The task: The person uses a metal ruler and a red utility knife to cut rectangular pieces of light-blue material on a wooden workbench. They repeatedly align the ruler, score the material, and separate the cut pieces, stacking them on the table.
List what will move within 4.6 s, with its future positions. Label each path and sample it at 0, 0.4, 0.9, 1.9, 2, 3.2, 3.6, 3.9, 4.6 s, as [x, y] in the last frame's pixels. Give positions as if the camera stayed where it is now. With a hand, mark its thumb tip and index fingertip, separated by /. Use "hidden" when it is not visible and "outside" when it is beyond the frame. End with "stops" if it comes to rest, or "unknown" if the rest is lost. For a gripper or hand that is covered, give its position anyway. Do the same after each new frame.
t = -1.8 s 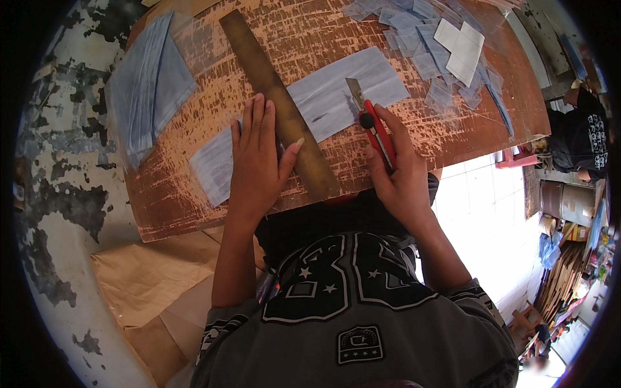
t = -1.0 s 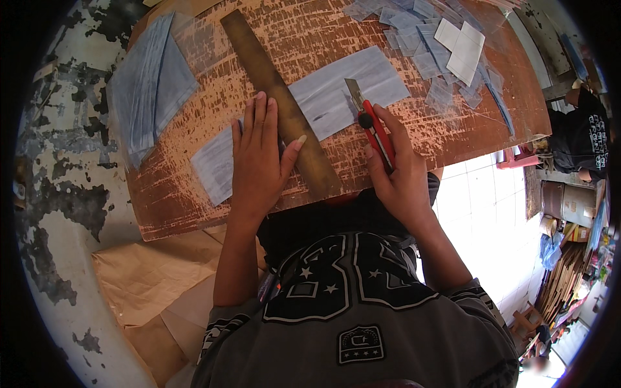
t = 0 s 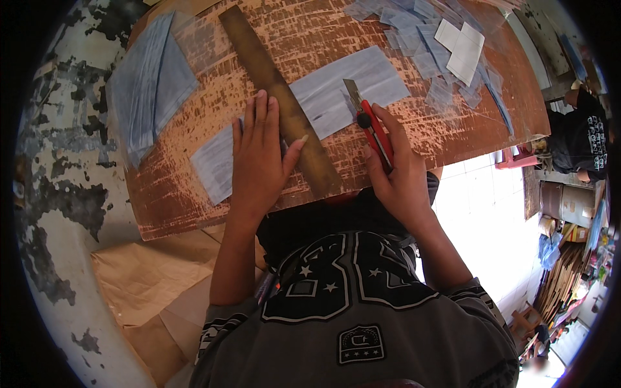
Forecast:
red utility knife: [372, 127] [328, 113] [306, 107] [312, 98] [307, 103] [324, 61] [316, 85] [305, 101] [347, 168]
right hand: [369, 150]/[379, 107] [343, 139]/[335, 98] [323, 131]/[311, 96] [329, 123]/[319, 86] [324, 123]/[312, 90] [343, 83]/[330, 47] [333, 106]/[322, 71] [323, 121]/[311, 92] [372, 194]/[355, 154]

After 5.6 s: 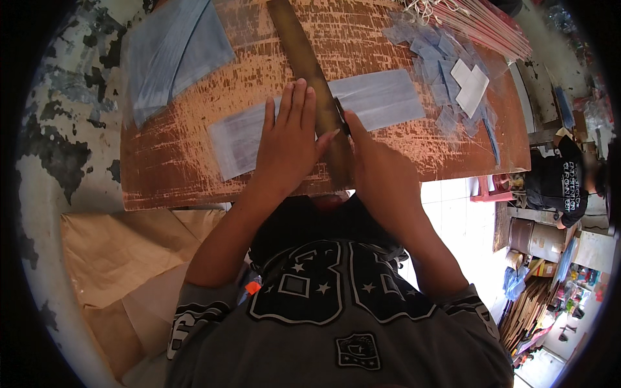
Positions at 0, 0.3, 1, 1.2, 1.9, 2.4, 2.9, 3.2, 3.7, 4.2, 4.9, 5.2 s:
red utility knife: [343, 121] [367, 176] [386, 96] [392, 98] [417, 109] [389, 112] [353, 108] [358, 112] [358, 112] [346, 107] [381, 106] [375, 108]
right hand: [358, 154]/[354, 114] [384, 202]/[377, 164] [390, 119]/[394, 85] [394, 123]/[402, 89] [409, 130]/[423, 98] [386, 134]/[395, 97] [362, 135]/[361, 99] [366, 142]/[367, 102] [367, 140]/[366, 102] [355, 133]/[354, 95] [386, 130]/[388, 98] [381, 132]/[382, 101]

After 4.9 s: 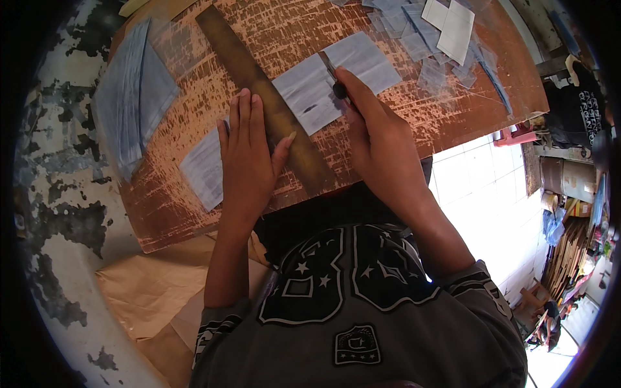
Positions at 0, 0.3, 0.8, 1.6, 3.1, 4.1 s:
long brownish metal ruler: [268, 96] [268, 98] [274, 91] [276, 89] [276, 87] [273, 92]
red utility knife: [339, 87] [331, 91] [277, 105] [307, 151] [298, 143] [353, 152]
right hand: [354, 113]/[345, 75] [348, 116]/[338, 80] [311, 121]/[298, 87] [350, 181]/[326, 138] [346, 174]/[323, 131] [347, 174]/[353, 152]

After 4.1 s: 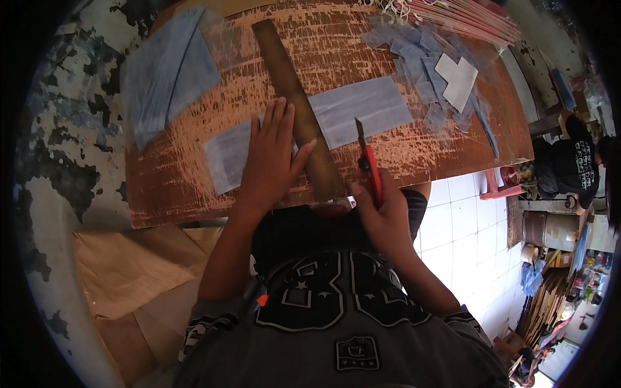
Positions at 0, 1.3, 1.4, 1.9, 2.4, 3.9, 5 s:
long brownish metal ruler: [300, 108] [314, 97] [317, 92] [370, 42] stops
red utility knife: [370, 162] [387, 127] [395, 122] [469, 67] [451, 64] [453, 83] [453, 83]
left hand: [310, 143]/[290, 105] [301, 139]/[282, 103] [299, 138]/[283, 103] [307, 143]/[292, 108] [310, 146]/[318, 122] [316, 148]/[322, 121] [311, 149]/[315, 124]
right hand: [356, 186]/[363, 170] [367, 153]/[366, 136] [376, 144]/[371, 124] [453, 73]/[452, 69] [445, 69]/[456, 71] [347, 128]/[341, 108] [410, 116]/[411, 108]

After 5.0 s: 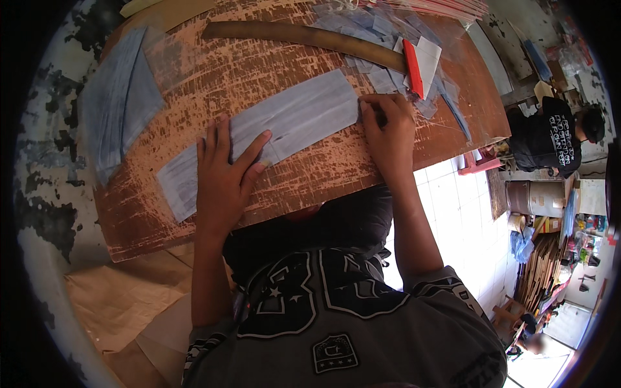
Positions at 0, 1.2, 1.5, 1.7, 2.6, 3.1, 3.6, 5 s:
long brownish metal ruler: [310, 36] [310, 36] [310, 36] [310, 36] [310, 36] [295, 33] [295, 30] [258, 154]
red utility knife: [412, 66] [412, 66] [412, 66] [412, 66] [429, 46] [417, 45] stops
right hand: [366, 109]/[366, 100] [365, 108]/[365, 100] [373, 104]/[370, 97] [374, 104]/[372, 95] [421, 58]/[434, 61] [376, 58]/[379, 42] [365, 53]/[366, 34] [297, 217]/[289, 210]

